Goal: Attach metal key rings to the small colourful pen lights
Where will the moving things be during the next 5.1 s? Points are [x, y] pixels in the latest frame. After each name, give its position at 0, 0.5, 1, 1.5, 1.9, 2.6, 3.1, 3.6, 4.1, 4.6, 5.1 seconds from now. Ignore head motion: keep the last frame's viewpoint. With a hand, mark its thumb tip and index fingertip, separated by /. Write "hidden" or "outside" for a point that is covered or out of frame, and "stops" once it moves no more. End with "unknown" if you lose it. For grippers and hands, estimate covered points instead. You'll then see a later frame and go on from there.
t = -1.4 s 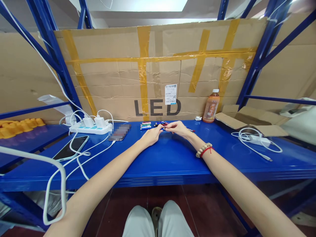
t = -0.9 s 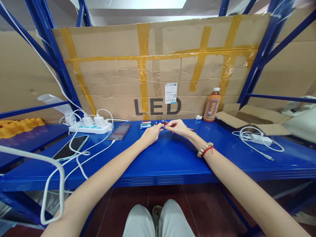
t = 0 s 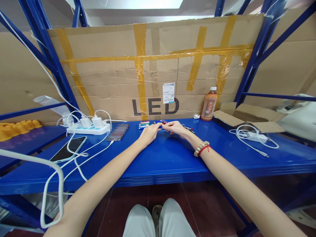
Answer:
right hand: [161, 127]/[163, 129] [161, 126]/[162, 128] [162, 125]/[160, 122] [163, 127]/[161, 125] [164, 128]/[163, 127] stops

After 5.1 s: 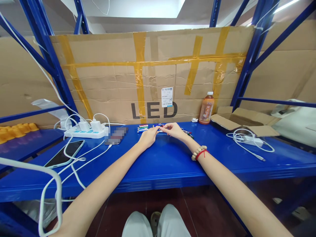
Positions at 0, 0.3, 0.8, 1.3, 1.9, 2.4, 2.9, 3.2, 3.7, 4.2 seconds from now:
metal key ring: [160, 128] [161, 128] [174, 124] [175, 130] hidden hidden hidden hidden hidden hidden
metal key ring: hidden hidden hidden hidden hidden hidden [175, 132] [175, 132] [175, 129] [161, 129]
right hand: [159, 130]/[162, 131] [159, 129]/[161, 129] [174, 124]/[173, 124] [176, 132]/[176, 131] [179, 131]/[177, 129] [178, 132]/[176, 131] [178, 133]/[176, 131] [178, 133]/[176, 132] [176, 129]/[176, 127] [160, 128]/[161, 127]

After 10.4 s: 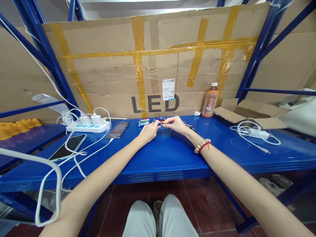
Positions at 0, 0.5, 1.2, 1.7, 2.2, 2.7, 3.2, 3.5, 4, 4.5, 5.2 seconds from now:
metal key ring: [162, 122] [162, 123] [163, 123] [161, 120] [168, 117] [180, 120] hidden hidden hidden hidden hidden
right hand: [162, 126]/[161, 124] [161, 124]/[162, 126] [160, 125]/[164, 127] [161, 121]/[160, 121] [168, 118]/[168, 117] [182, 119]/[181, 120] [185, 124]/[186, 122] [188, 124]/[186, 122] [187, 117]/[184, 116] [185, 124]/[186, 122] [185, 125]/[184, 122]

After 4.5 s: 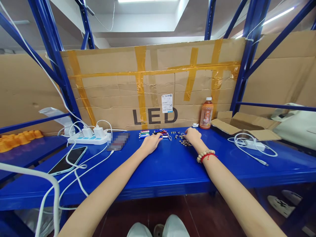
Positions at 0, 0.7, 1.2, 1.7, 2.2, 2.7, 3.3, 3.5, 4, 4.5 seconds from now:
metal key ring: hidden hidden hidden [180, 133] [173, 133] [173, 133] [164, 136] [163, 136] [161, 134] [162, 131]
right hand: [184, 135]/[186, 134] [184, 137]/[184, 134] [184, 137]/[182, 134] [181, 132]/[182, 131] [176, 136]/[175, 133] [177, 135]/[175, 133] [166, 138]/[163, 135] [164, 139]/[163, 135] [162, 135]/[162, 133] [163, 131]/[162, 126]

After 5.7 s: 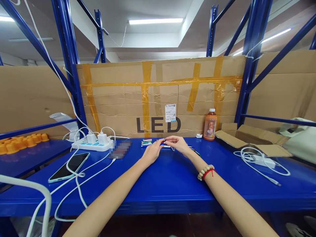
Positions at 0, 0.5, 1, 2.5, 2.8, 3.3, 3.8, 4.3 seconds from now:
left hand: [163, 146]/[164, 141] [162, 145]/[163, 142] [161, 146]/[163, 143] [162, 147]/[163, 145] [163, 148]/[161, 147] [163, 147]/[161, 148] [163, 147]/[161, 147] [163, 147]/[162, 146]
right hand: [165, 143]/[165, 139] [164, 145]/[164, 142] [165, 147]/[164, 144] [165, 147]/[165, 147] stops

